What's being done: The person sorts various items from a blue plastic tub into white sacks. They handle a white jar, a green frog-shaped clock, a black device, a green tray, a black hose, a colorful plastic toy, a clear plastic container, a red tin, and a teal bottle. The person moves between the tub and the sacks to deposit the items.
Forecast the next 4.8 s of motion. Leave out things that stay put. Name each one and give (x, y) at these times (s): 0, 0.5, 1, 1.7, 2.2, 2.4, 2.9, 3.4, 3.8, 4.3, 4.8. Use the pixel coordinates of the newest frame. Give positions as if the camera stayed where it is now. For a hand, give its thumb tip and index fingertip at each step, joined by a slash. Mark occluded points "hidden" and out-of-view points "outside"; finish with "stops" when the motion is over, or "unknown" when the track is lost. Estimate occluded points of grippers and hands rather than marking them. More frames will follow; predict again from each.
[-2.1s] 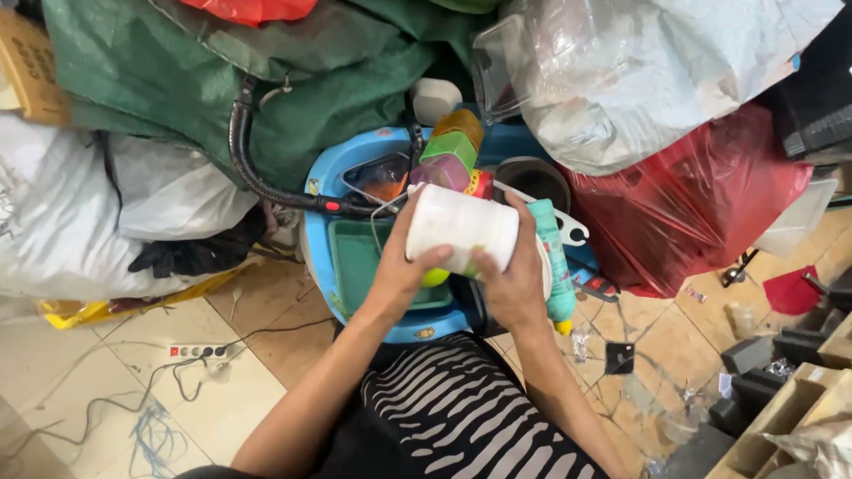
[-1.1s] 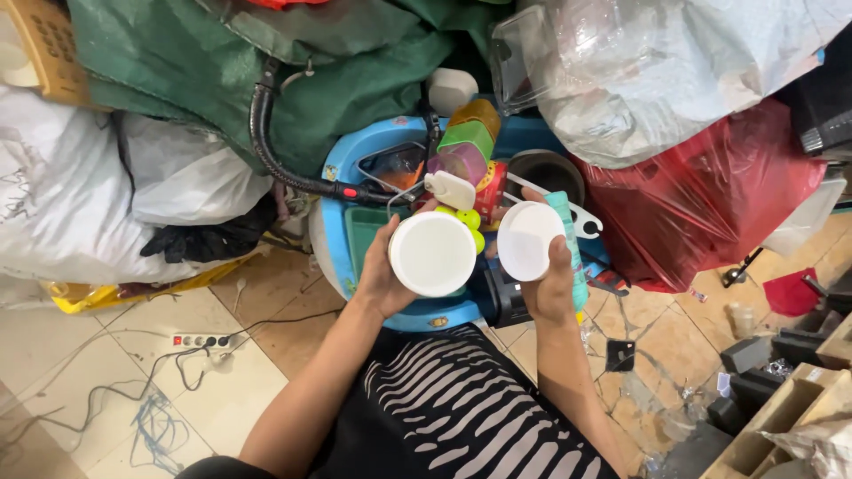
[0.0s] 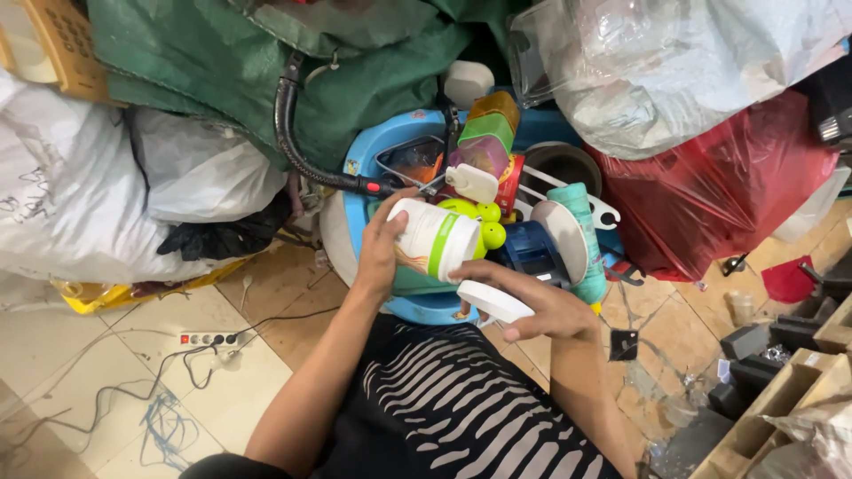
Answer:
white jar with green label: (433, 239) (411, 218) (462, 259) (437, 239) (424, 241) (430, 251) (428, 173) (445, 183) (442, 190) (446, 191) (435, 212)
white jar lid: (495, 301) (518, 241) (508, 255) (490, 280) (490, 280) (490, 280) (490, 280) (465, 287) (549, 245) (534, 180) (428, 178)
left hand: (403, 214)/(417, 194) (372, 202)/(417, 194) (443, 227)/(462, 204) (400, 207)/(426, 193) (381, 197)/(430, 178) (386, 201)/(437, 176) (378, 189)/(424, 181) (422, 216)/(407, 180) (463, 237)/(395, 183) (477, 246)/(404, 178) (452, 257)/(387, 182)
right hand: (510, 338)/(456, 276) (493, 255)/(513, 206) (472, 299)/(436, 259) (520, 254)/(505, 232) (691, 382)/(643, 379) outside (462, 272)/(471, 227) (446, 314)/(453, 278) (542, 225)/(536, 205) (531, 136)/(497, 127) (498, 148)/(471, 144)

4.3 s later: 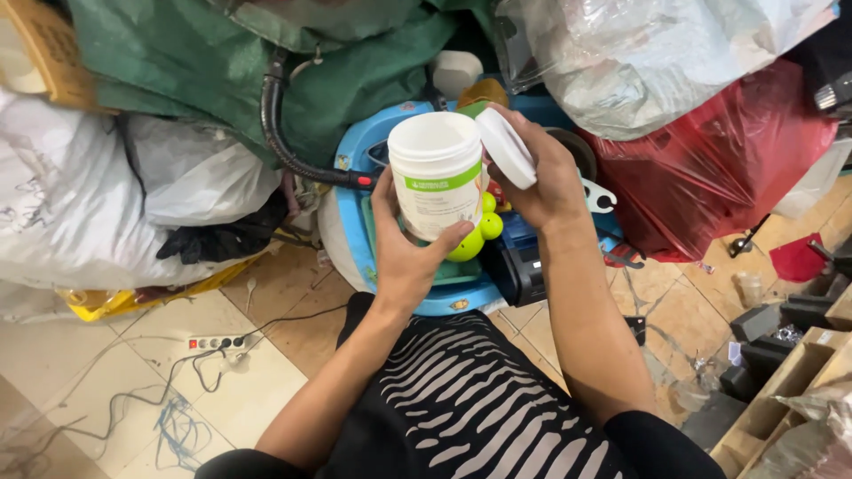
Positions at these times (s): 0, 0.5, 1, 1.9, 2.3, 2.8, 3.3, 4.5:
white jar with green label: (437, 177) (426, 198) (416, 220) (407, 221) (405, 208) (411, 201) (411, 200) (423, 202)
white jar lid: (506, 148) (404, 154) (78, 180) (116, 213) (170, 182) (177, 152) (213, 138) (254, 131)
left hand: (470, 230)/(395, 167) (446, 242)/(378, 172) (434, 272)/(385, 197) (428, 268)/(362, 192) (408, 274)/(374, 175) (414, 265)/(384, 172) (415, 265)/(381, 162) (434, 272)/(378, 163)
right hand: (520, 117)/(486, 111) (489, 133)/(461, 131) (437, 217)/(421, 164) (422, 203)/(412, 158) (417, 182)/(410, 135) (406, 160)/(419, 134) (450, 188)/(432, 130) (470, 172)/(446, 134)

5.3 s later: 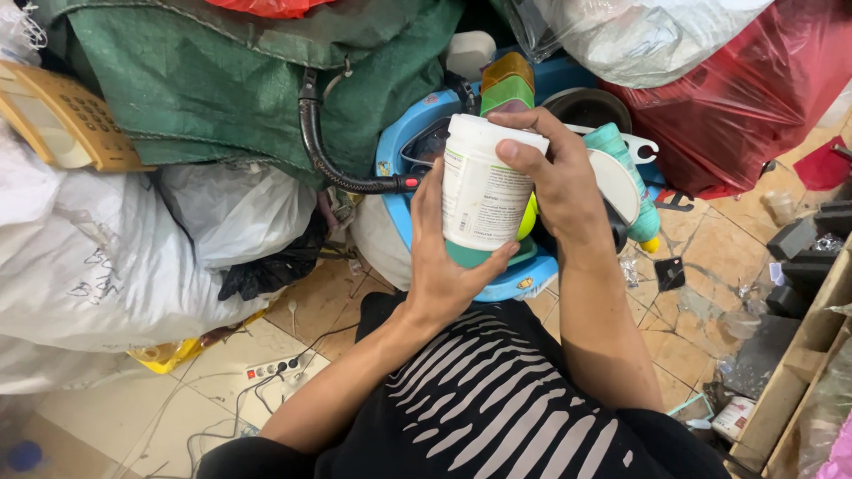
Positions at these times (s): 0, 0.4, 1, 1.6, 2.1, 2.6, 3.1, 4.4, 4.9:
white jar with green label: (489, 188) (499, 211) (469, 220) (441, 194) (460, 239) (443, 278) (146, 151) (99, 85) hidden
white jar lid: (498, 132) (502, 152) (473, 160) (468, 157) (501, 227) (461, 238) (115, 114) hidden hidden
green frog-shaped clock: (528, 216) (528, 216) (528, 216) (528, 216) (528, 216) (528, 216) (528, 216) (512, 207) (660, 216)
left hand: (514, 247)/(437, 161) (506, 293)/(436, 169) (472, 292)/(416, 155) (437, 214)/(415, 169) (466, 275)/(437, 209) (441, 292)/(428, 245) (197, 161)/(121, 154) (476, 241)/(456, 211) (544, 226)/(516, 194)
right hand: (507, 146)/(497, 124) (527, 176)/(506, 144) (496, 311)/(519, 140) (458, 256)/(509, 147) (502, 188)/(470, 193) (451, 242)/(449, 219) (446, 270)/(456, 258) (482, 254)/(498, 188) (613, 223)/(562, 201)

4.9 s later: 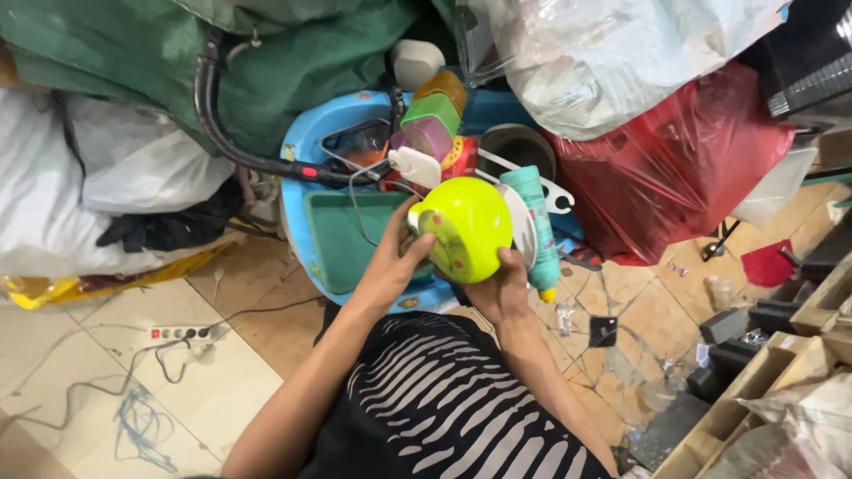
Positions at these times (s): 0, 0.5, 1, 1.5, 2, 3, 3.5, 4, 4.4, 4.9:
green frog-shaped clock: (462, 229) (520, 243) (504, 239) (461, 261) (497, 231) (532, 218) (520, 221) (523, 222) (490, 219) (363, 206)
left hand: (434, 236)/(422, 199) (461, 217)/(453, 196) (460, 212)/(461, 195) (394, 233)/(444, 201) (444, 236)/(446, 184) (545, 279)/(476, 181) (537, 277)/(467, 183) (535, 280)/(465, 184) (501, 276)/(437, 182) (377, 261)/(326, 180)
right hand: (505, 247)/(468, 216) (535, 271)/(520, 204) (557, 237)/(509, 201) (504, 239)/(502, 229) (517, 208)/(506, 202) (541, 262)/(528, 251) (551, 281)/(524, 257) (544, 293)/(528, 267) (499, 227)/(497, 205) (429, 208)/(421, 189)

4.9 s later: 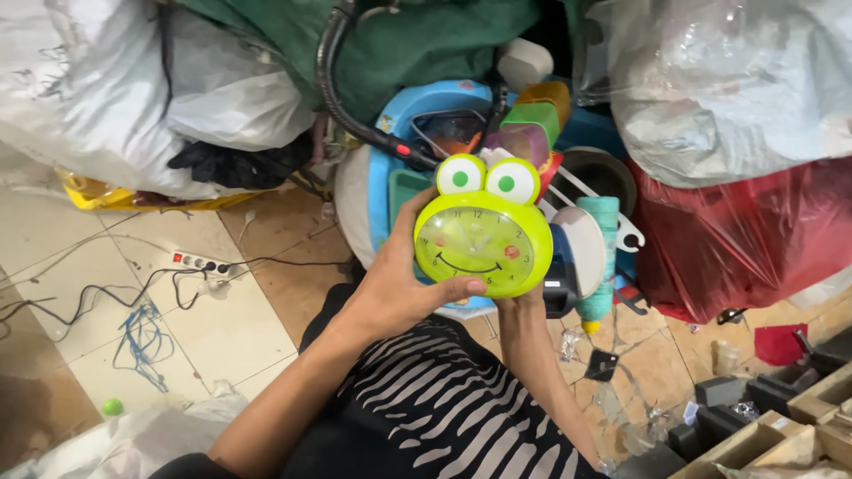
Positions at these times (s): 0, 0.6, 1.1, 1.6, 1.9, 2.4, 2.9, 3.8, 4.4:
green frog-shaped clock: (483, 232) (420, 201) (428, 219) (484, 236) (507, 239) (519, 240) (524, 275) (531, 302) (513, 268)
left hand: (482, 288)/(437, 188) (405, 233)/(374, 160) (356, 200)/(445, 191) (408, 204)/(498, 203) (442, 206)/(519, 221) (455, 204)/(525, 214) (484, 291)/(517, 211) (515, 336)/(556, 239) (448, 246)/(502, 232)
right hand: (502, 230)/(495, 207) (488, 212)/(479, 197) (482, 251)/(488, 236) (488, 317)/(516, 273) (503, 314)/(532, 280) (520, 313)/(564, 277) (519, 352)/(581, 248) (577, 295)/(584, 287) (503, 325)/(614, 252)

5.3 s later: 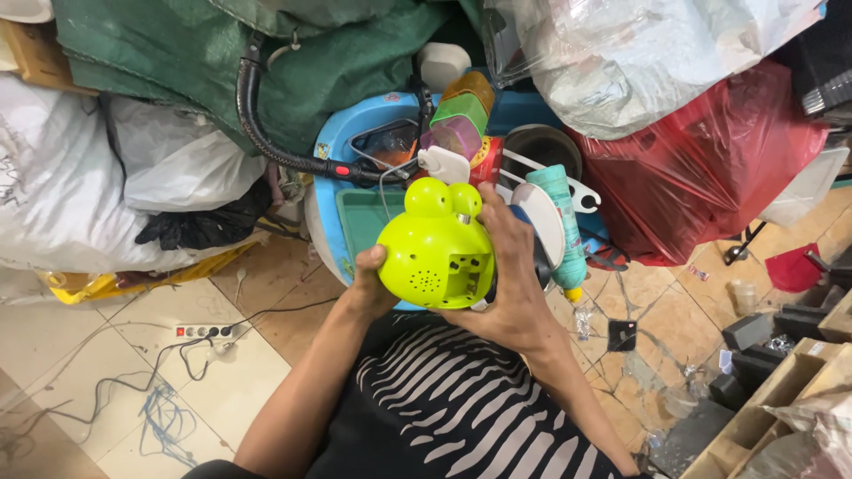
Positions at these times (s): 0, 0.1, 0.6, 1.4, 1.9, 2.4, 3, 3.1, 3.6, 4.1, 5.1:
green frog-shaped clock: (435, 250) (434, 249) (443, 235) (440, 237) (355, 221) outside hidden hidden hidden hidden hidden
green plastic tray: (363, 221) (363, 221) (363, 221) (363, 221) (363, 221) (363, 221) (394, 244) (396, 233) (399, 245) stops
black device with blue cover: hidden (498, 244) (498, 244) (498, 244) (498, 244) (498, 244) (498, 244) (498, 244) (494, 250) (516, 249) (428, 206)
left hand: (379, 247)/(433, 225) (381, 248)/(435, 227) (376, 247)/(429, 215) (393, 221)/(396, 187) (305, 204)/(336, 197) outside (420, 240)/(418, 205) (423, 267)/(422, 232) (420, 240)/(406, 235) (471, 245)/(456, 232) (418, 225)/(378, 170)
right hand: (435, 305)/(481, 214) (443, 303)/(482, 213) (436, 294)/(479, 210) (474, 286)/(454, 213) (396, 250)/(405, 206) (393, 243)/(394, 226) (420, 280)/(436, 245) (427, 277)/(423, 253) (491, 247)/(506, 226) (510, 264)/(547, 221) (504, 222)/(468, 207)

